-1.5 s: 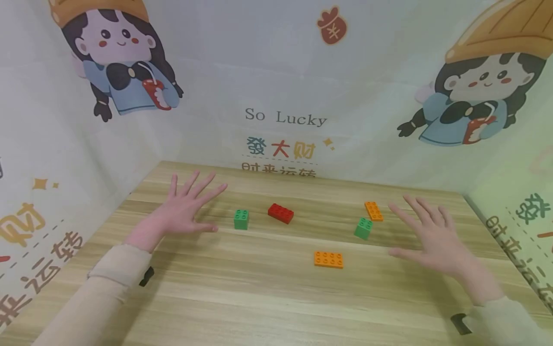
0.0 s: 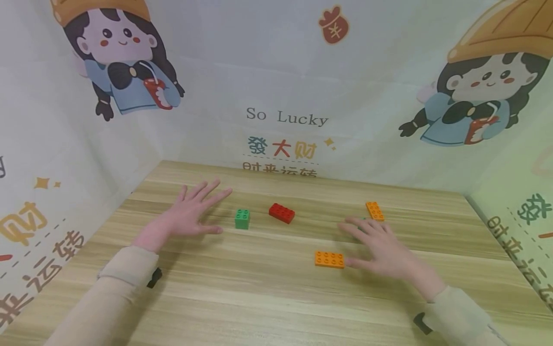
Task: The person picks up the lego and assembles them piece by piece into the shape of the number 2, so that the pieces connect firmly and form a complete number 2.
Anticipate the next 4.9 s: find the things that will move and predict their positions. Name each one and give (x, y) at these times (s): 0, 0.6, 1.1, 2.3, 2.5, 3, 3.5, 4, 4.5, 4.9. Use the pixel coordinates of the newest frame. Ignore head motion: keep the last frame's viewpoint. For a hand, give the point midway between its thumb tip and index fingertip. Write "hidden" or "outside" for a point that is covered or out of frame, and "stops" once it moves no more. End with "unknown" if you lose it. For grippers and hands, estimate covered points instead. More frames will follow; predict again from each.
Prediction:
flat orange lego plate: (330, 259) (330, 259) (330, 259) (327, 259) (327, 259) (326, 259) (315, 258) (305, 257) stops
right hand: (330, 237) (326, 247) (326, 253) (321, 254) (322, 254) (320, 252) (311, 252) (300, 252) stops

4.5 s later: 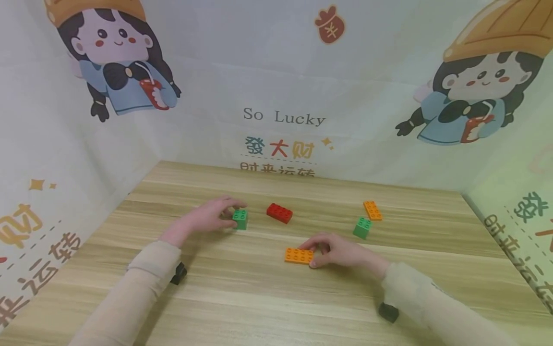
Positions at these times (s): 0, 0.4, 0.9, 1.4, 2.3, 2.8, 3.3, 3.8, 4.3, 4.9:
square green lego brick: (240, 219) (240, 219) (240, 220) (240, 219) (246, 220) (258, 219) (266, 224) (274, 230) (280, 233) (287, 239)
left hand: (238, 212) (238, 212) (239, 213) (238, 215) (243, 214) (255, 214) (262, 220) (269, 225) (275, 227) (281, 233)

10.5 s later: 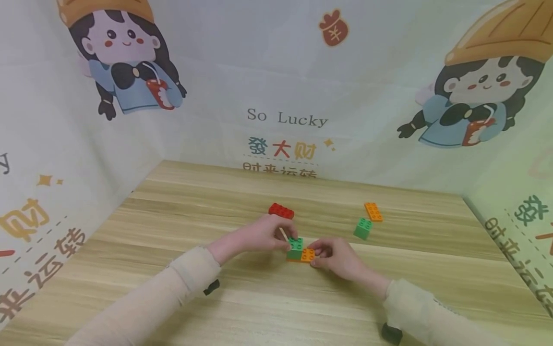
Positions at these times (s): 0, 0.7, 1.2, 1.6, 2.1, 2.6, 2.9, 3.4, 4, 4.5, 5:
left hand: (286, 240) (285, 240) (286, 240) (286, 240) (286, 239) (285, 239) (286, 239) (284, 232) (277, 211) (275, 200) (277, 201)

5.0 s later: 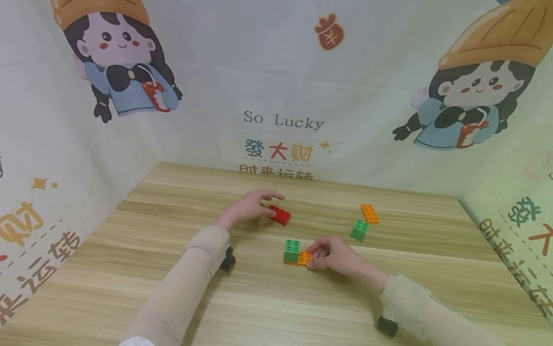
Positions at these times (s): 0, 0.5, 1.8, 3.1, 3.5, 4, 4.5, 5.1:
long red lego brick: (279, 214) (279, 215) (277, 216) (281, 215) (282, 218) (286, 224) (291, 229) (293, 236)
left hand: (274, 203) (273, 205) (268, 212) (271, 211) (271, 215) (275, 219) (279, 225) (282, 231)

